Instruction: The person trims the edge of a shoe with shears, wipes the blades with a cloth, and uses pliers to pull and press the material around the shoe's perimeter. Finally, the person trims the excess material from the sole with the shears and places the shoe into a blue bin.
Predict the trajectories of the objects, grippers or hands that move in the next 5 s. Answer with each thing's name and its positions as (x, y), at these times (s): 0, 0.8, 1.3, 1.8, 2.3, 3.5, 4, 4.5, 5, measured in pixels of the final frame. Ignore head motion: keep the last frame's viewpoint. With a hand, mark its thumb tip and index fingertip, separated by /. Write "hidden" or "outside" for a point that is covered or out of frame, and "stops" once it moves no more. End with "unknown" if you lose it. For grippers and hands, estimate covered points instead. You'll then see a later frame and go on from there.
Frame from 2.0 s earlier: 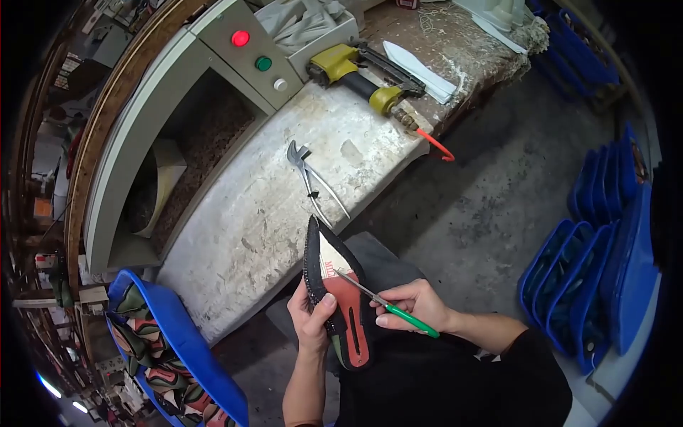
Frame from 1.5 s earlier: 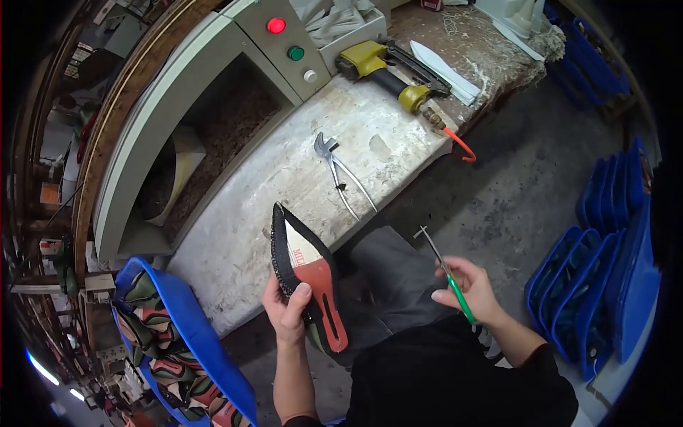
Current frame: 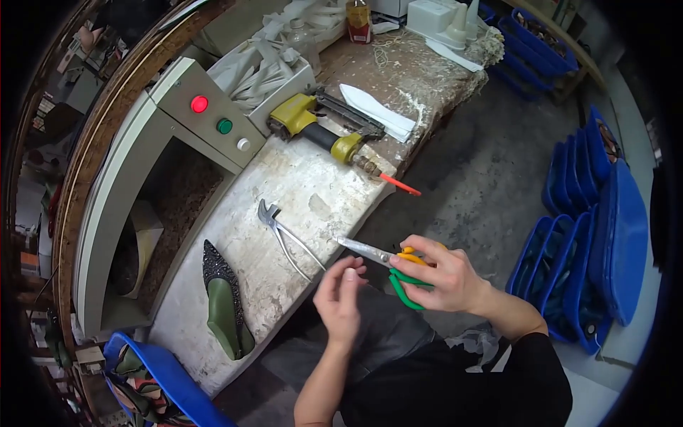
black studded pointed shoe on green last: (225, 301) (225, 301) (225, 301) (225, 301) (225, 301) (202, 295) hidden (46, 323) hidden
shears with green and orange handles: (393, 263) (414, 283) (383, 321) (376, 326) (372, 326) (313, 274) (293, 275) (310, 244) (311, 192)
left hand: (360, 270)/(362, 264) (360, 291)/(366, 270) (319, 315)/(323, 296) (312, 312)/(318, 313) (314, 311)/(320, 314) (216, 326)/(200, 324) unknown
right hand: (408, 279)/(397, 260) (432, 294)/(424, 274) (415, 331)/(361, 331) (412, 322)/(355, 341) (415, 314)/(352, 343) (326, 302)/(299, 265) (297, 305)/(271, 270) (309, 275)/(296, 240) (323, 214)/(317, 184)

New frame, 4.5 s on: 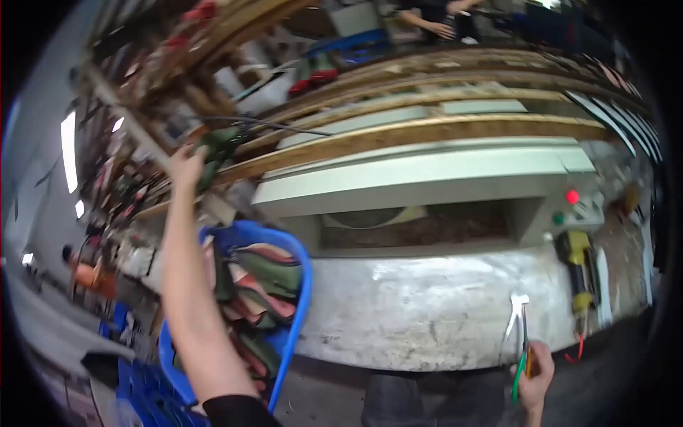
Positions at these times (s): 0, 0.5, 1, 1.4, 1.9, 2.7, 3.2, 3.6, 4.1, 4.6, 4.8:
shears with green and orange handles: (524, 352) (540, 315) stops
white cloth piece: (603, 286) (603, 286) (603, 286) (598, 287) (635, 229) (641, 203) (613, 349) (572, 414) (557, 423) stops
clear plastic bottle: hidden hidden hidden hidden (610, 208) (623, 210) (584, 343) (567, 398) stops
left hand: (199, 150)/(189, 149) (171, 135)/(152, 123) (450, 346)/(450, 352) (456, 352)/(455, 350) (465, 349)/(465, 349) (466, 352)/(465, 352) (551, 380)/(572, 344) (551, 409)/(579, 379) (558, 405)/(581, 391) stops
right hand: (510, 371)/(527, 345) (538, 337)/(553, 317) (614, 303)/(616, 293) (596, 289)/(600, 284) (633, 238)/(636, 229) (634, 208)/(639, 198) (606, 339)/(619, 323) (580, 400)/(586, 384) (571, 410)/(572, 396) stops

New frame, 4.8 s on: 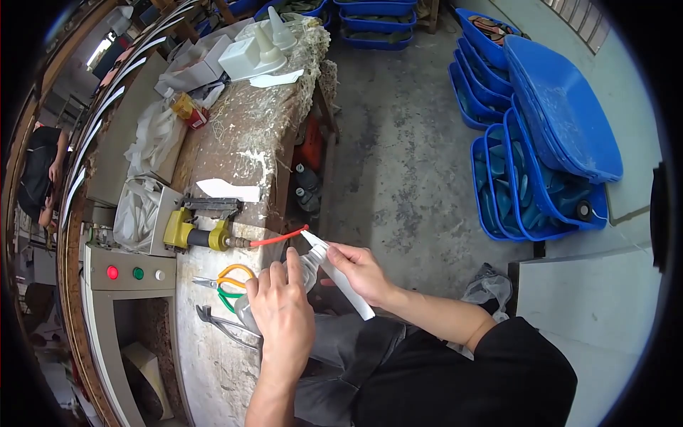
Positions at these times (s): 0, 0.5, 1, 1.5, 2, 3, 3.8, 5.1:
shears with green and orange handles: (219, 284) (219, 284) (219, 284) (219, 284) (219, 284) (219, 284) (211, 275) (273, 425)
white cloth piece: (338, 274) (332, 264) (329, 263) (326, 273) (322, 263) (362, 237) (274, 250) (237, 425)
clear plastic bottle: (282, 286) (284, 289) (284, 294) (272, 285) (249, 296) (154, 164) (137, 175) (137, 175)
left hand: (295, 287)/(287, 253) (296, 289)/(294, 255) (299, 293)/(293, 264) (282, 286)/(273, 255) (269, 271)/(249, 244) (163, 158)/(146, 162) (218, 288)/(205, 292) outside/(259, 425)
right hand: (329, 250)/(315, 247) (331, 237)/(312, 237) (329, 235)/(310, 236) (324, 250)/(311, 249) (319, 244)/(305, 243) (360, 225)/(354, 216) (264, 240)/(252, 227) (238, 425)/(221, 407)

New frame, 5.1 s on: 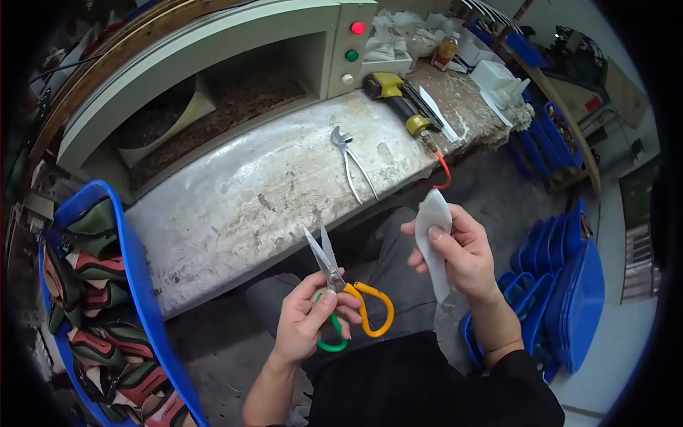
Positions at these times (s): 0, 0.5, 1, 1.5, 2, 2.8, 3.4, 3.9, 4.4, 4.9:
shears with green and orange handles: (339, 285) (370, 283) (364, 281) (365, 277) (363, 272) (365, 266) (366, 254) (370, 259) (371, 260) (374, 263)
white cloth piece: (432, 237) (435, 225) (376, 261) (362, 259) (386, 219) (372, 240) (372, 224) (377, 230) (376, 217) (376, 206)
left hand: (330, 293)/(338, 272) (360, 287)/(372, 279) (364, 281)/(374, 285) (360, 279)/(369, 287) (357, 274)/(366, 284) (364, 269)/(371, 272) (365, 259)/(372, 257) (370, 265)/(376, 264) stops
right hand: (430, 238)/(417, 214) (440, 227)/(431, 200) (395, 275)/(380, 263) (387, 260)/(373, 252) (391, 242)/(386, 234) (373, 237)/(370, 234) (375, 225)/(370, 225) (380, 232)/(375, 231) (379, 218)/(373, 220) (382, 206)/(376, 206)

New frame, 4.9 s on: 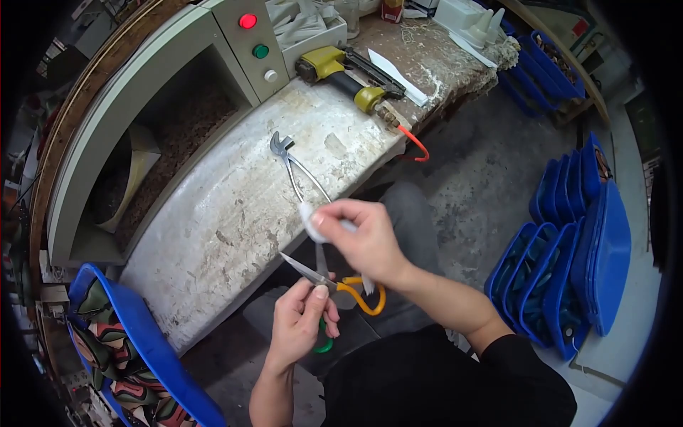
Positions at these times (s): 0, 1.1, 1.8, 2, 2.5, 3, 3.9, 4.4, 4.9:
shears with green and orange handles: (329, 286) (319, 319) (316, 320) (316, 319) (320, 315) (319, 301) (317, 291) (321, 293) (326, 295)
white cloth piece: (315, 222) (306, 255) (304, 303) (305, 302) (306, 235) (304, 270) (301, 261) (297, 253) (305, 253)
left hand: (323, 289)/(335, 280) (310, 321)/(330, 316) (304, 319)/(324, 315) (305, 317)/(325, 315) (308, 316)/(326, 312) (311, 304)/(325, 305) (311, 298)/(322, 302) (315, 296)/(328, 289) (322, 301)/(335, 293)
right hand: (320, 222)/(317, 221) (331, 251)/(316, 252) (324, 283)/(309, 285) (330, 292)/(313, 294) (330, 233)/(310, 234) (312, 271)/(307, 261) (308, 260)/(299, 265) (307, 238)/(295, 251) (313, 244)/(302, 251)

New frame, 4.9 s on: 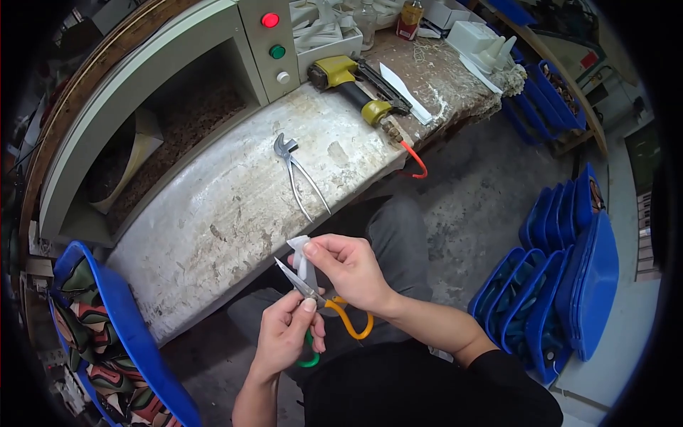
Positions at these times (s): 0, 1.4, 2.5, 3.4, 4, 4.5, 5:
shears with green and orange handles: (318, 301) (310, 297) hidden (303, 299) (302, 296) (303, 296) (281, 274)
white cloth piece: (302, 257) (301, 264) (290, 260) (306, 244) (297, 237) (308, 225) (317, 257)
right hand: (311, 250)/(298, 256) (308, 264)/(303, 272) (301, 247)/(289, 247) (315, 234)/(302, 234) (303, 230)/(292, 232) (320, 210)/(312, 206) (341, 251)/(326, 246)

